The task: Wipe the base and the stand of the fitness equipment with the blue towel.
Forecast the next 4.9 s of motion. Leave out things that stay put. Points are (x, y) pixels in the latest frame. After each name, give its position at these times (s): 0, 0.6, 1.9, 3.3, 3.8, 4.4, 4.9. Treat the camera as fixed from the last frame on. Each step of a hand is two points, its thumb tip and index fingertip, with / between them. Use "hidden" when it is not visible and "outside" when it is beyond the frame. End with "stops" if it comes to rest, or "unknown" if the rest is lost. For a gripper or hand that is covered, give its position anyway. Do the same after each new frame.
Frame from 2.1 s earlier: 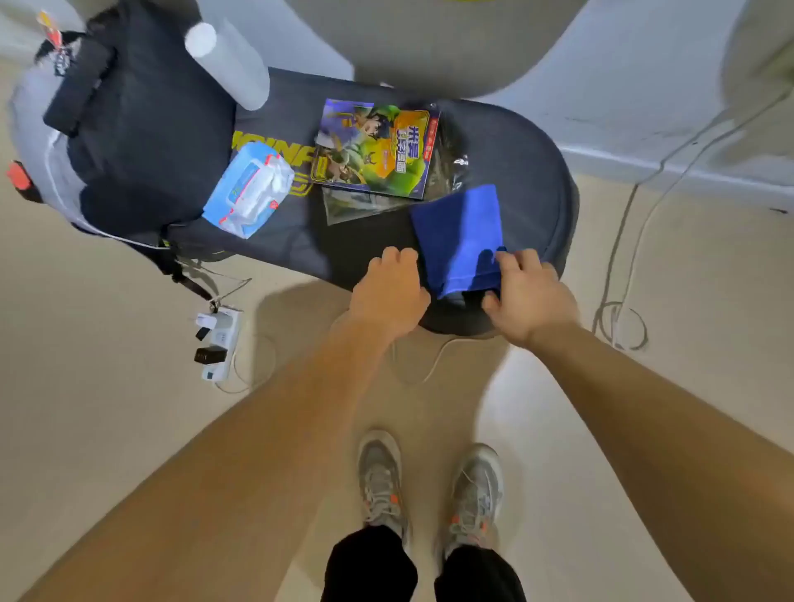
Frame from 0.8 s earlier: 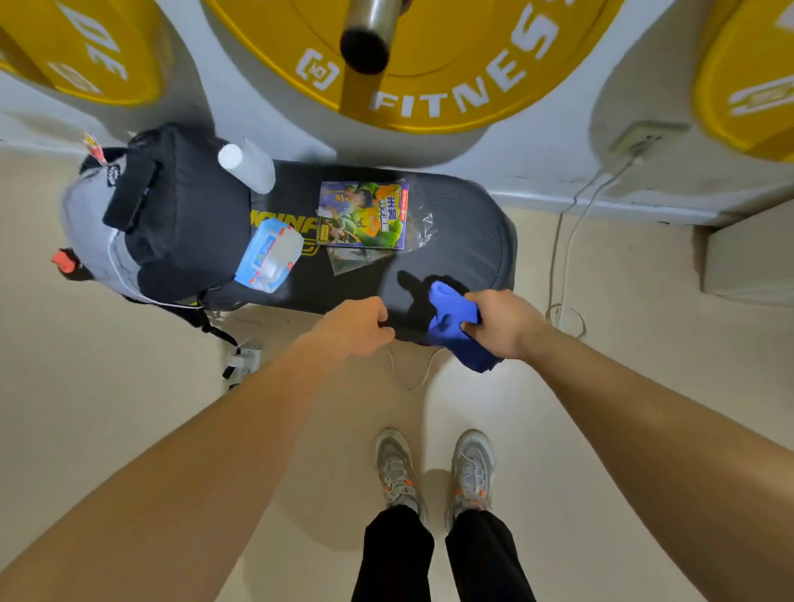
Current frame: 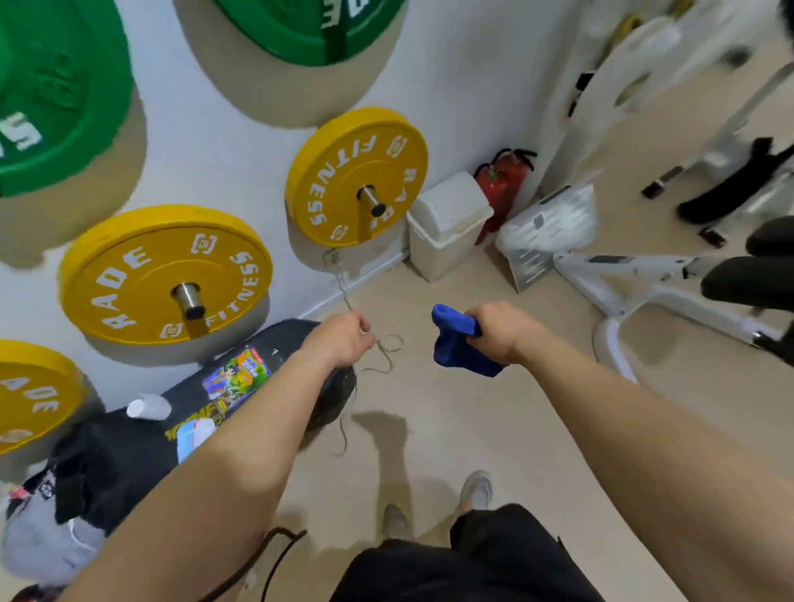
blue towel: (463, 341) outside (766, 208) (680, 254) (671, 260) (662, 256) (638, 257)
left hand: (371, 335)/(368, 333) (670, 305)/(659, 297) (695, 196)/(690, 199) (670, 263)/(676, 258) (662, 270)/(667, 261) (655, 260)/(661, 255) (632, 261)/(636, 255)
right hand: (471, 331)/(470, 345) outside (768, 214)/(765, 217) (695, 261)/(711, 249) (673, 266)/(685, 261) (663, 257)/(680, 252) (640, 256)/(652, 251)

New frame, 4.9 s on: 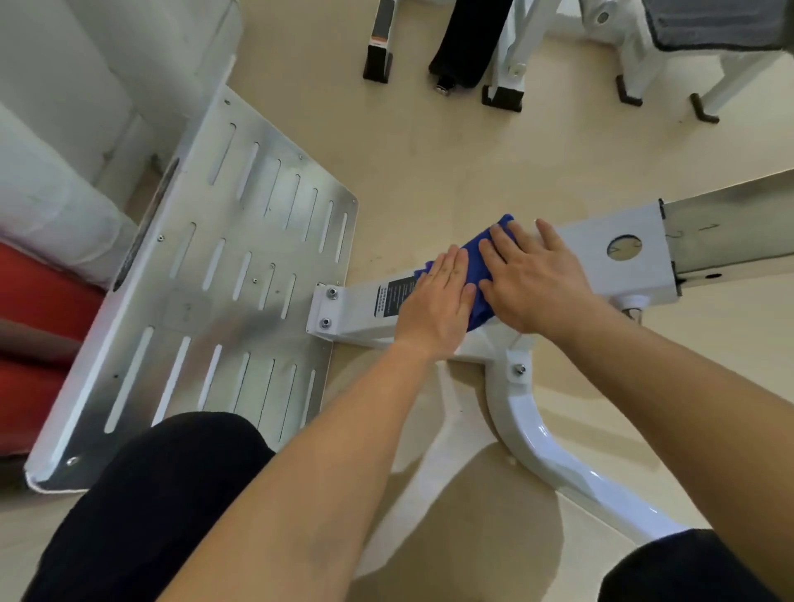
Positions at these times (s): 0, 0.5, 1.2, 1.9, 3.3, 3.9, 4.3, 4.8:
blue towel: (473, 272) (425, 285) (378, 314) (366, 311) (524, 273) (687, 222) (685, 229) (766, 226)
left hand: (462, 284)/(453, 253) (416, 297)/(408, 268) (372, 327)/(362, 301) (352, 317)/(344, 297) (507, 285)/(503, 245) (650, 235)/(678, 189) (682, 253)/(707, 198) (757, 252)/outside
right hand: (480, 274)/(487, 232) (430, 295)/(432, 255) (384, 323)/(381, 291) (370, 313)/(361, 290) (542, 297)/(558, 236) (677, 267)/(747, 207) (659, 320)/(738, 257) (631, 389)/(703, 340)

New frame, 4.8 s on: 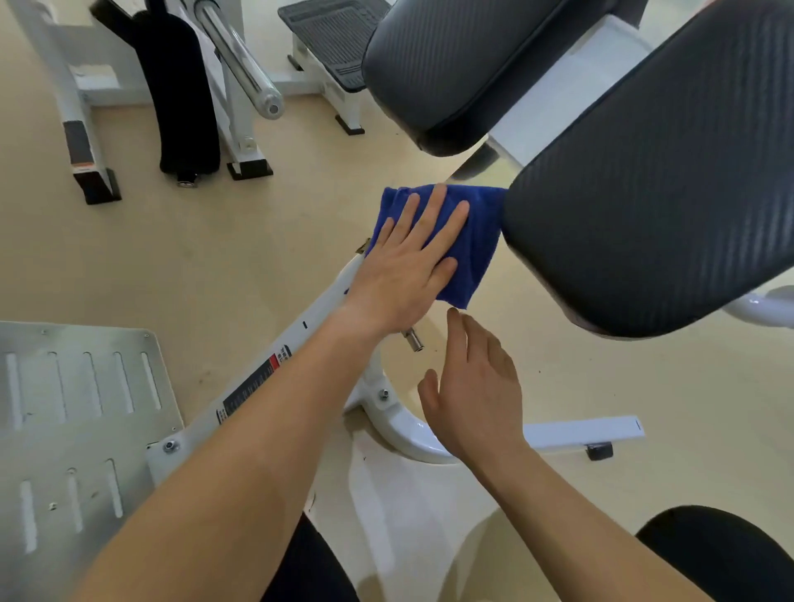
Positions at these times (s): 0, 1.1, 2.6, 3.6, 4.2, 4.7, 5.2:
blue towel: (440, 238) (410, 268) (461, 235) (438, 254) (423, 252) (365, 282) (331, 335)
left hand: (446, 256)/(455, 206) (407, 298)/(415, 256) (452, 225)/(456, 180) (403, 248)/(402, 221) (391, 233)/(402, 222) (344, 296)/(349, 276) (307, 318)/(316, 293)
right hand: (438, 386)/(457, 324) (418, 355)/(445, 298) (476, 251)/(463, 237) (416, 310)/(439, 259) (408, 312)/(427, 257) (359, 290)/(372, 275) (318, 304)/(336, 285)

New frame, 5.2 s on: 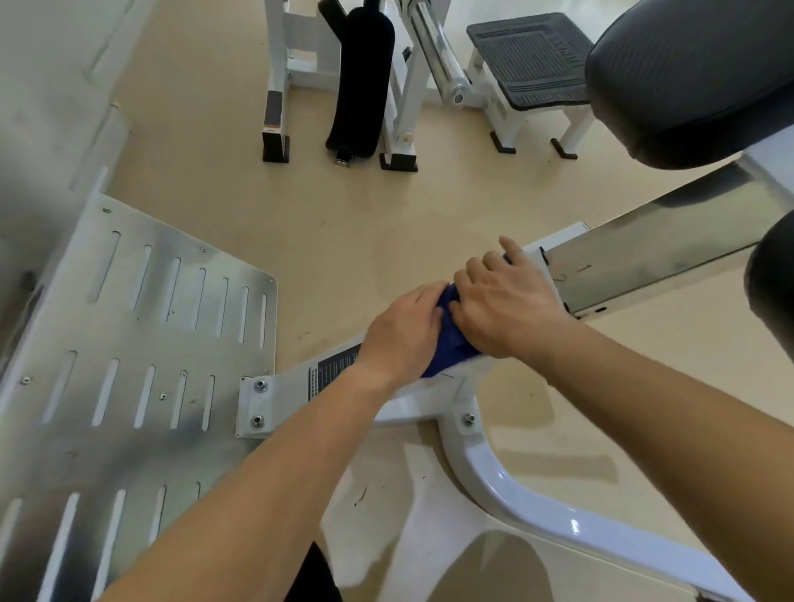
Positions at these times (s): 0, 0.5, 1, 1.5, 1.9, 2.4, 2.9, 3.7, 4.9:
blue towel: (450, 333) (425, 345) (367, 368) (356, 366) (300, 387) (297, 405) (323, 395) (387, 363) (483, 341)
left hand: (433, 307)/(448, 285) (417, 318)/(427, 296) (355, 355)/(358, 325) (343, 376)/(337, 342) (291, 389)/(286, 364) (303, 425)/(276, 401) (323, 422)/(305, 392) (388, 402)/(370, 354) (462, 339)/(481, 297)
right hand: (451, 295)/(471, 282) (423, 313)/(445, 293) (360, 349)/(377, 328) (356, 376)/(367, 335) (296, 391)/(300, 361) (305, 425)/(284, 388) (333, 413)/(314, 374) (423, 385)/(399, 340) (456, 385)/(512, 360)

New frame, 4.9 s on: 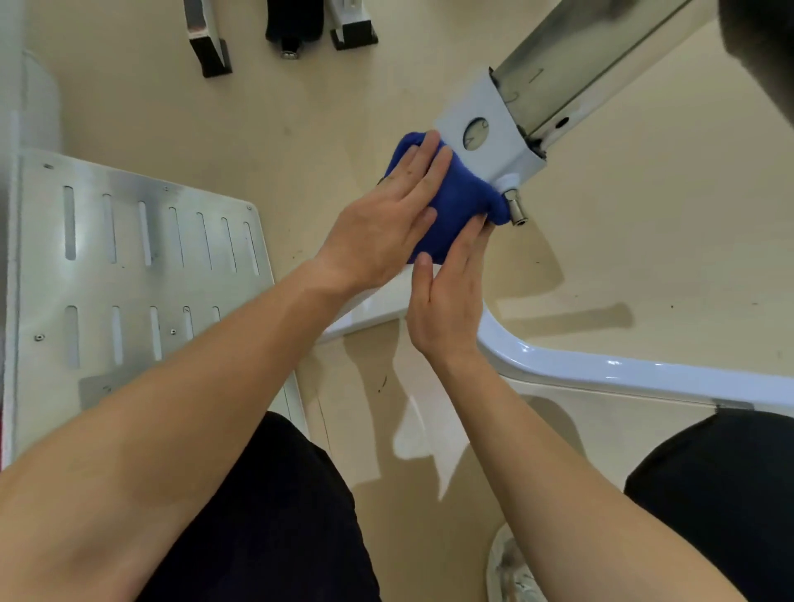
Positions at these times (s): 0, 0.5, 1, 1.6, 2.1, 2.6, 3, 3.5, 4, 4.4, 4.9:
blue towel: (444, 199) (395, 246) (404, 240) (445, 231) (542, 139) (580, 65) (541, 120) (527, 137) (419, 338) (417, 351) (372, 316)
left hand: (421, 202)/(432, 150) (371, 254)/(376, 210) (384, 246)/(387, 197) (434, 202)/(447, 174) (533, 126)/(528, 92) (557, 71)/outside (517, 127)/(528, 63) (514, 104)/(523, 50) (393, 301)/(386, 279) (377, 356)/(375, 351) (348, 329)/(336, 331)
right hand: (424, 252)/(481, 214) (374, 294)/(424, 260) (389, 297)/(438, 251) (438, 268)/(478, 202) (537, 179)/(566, 123) (539, 125)/(627, 78) (523, 177)/(577, 115) (556, 141)/(585, 116) (458, 331)/(464, 312) (433, 340)/(440, 327) (394, 298)/(405, 282)

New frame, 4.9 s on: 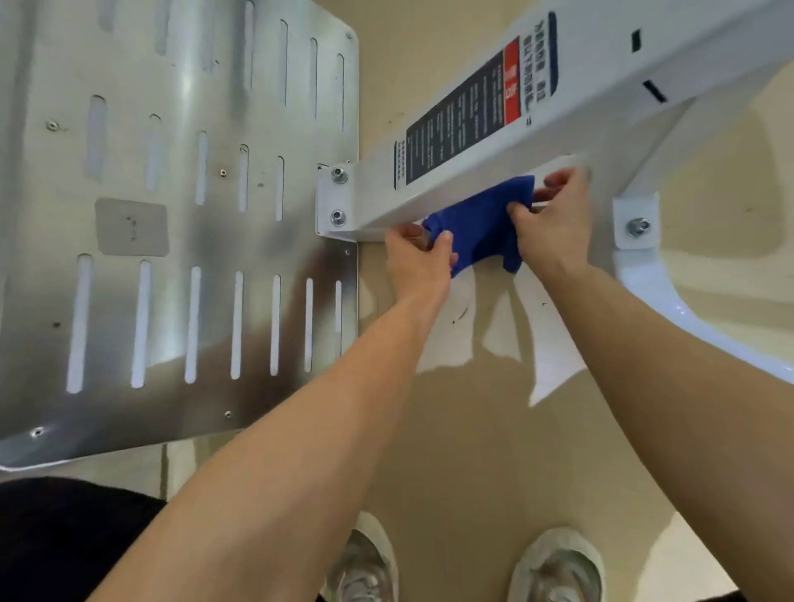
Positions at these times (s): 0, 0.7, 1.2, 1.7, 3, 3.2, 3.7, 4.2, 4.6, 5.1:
blue towel: (479, 225) (479, 213) (467, 207) (527, 186) (521, 215) (530, 201) (495, 227) (422, 285) (371, 261) (384, 260)
left hand: (440, 235)/(424, 233) (465, 268)/(466, 221) (447, 252)/(446, 204) (496, 239)/(496, 171) (488, 243)/(501, 206) (493, 223)/(507, 191) (463, 262)/(479, 231) (404, 283)/(396, 275) (350, 256)/(337, 257) (372, 237)/(357, 248)
right hand: (518, 207)/(543, 186) (488, 263)/(491, 207) (476, 244)/(477, 194) (518, 229)/(545, 175) (528, 251)/(544, 210) (534, 226)/(539, 186) (515, 236)/(510, 206) (432, 281)/(434, 262) (368, 247)/(377, 253) (412, 280)/(402, 275)

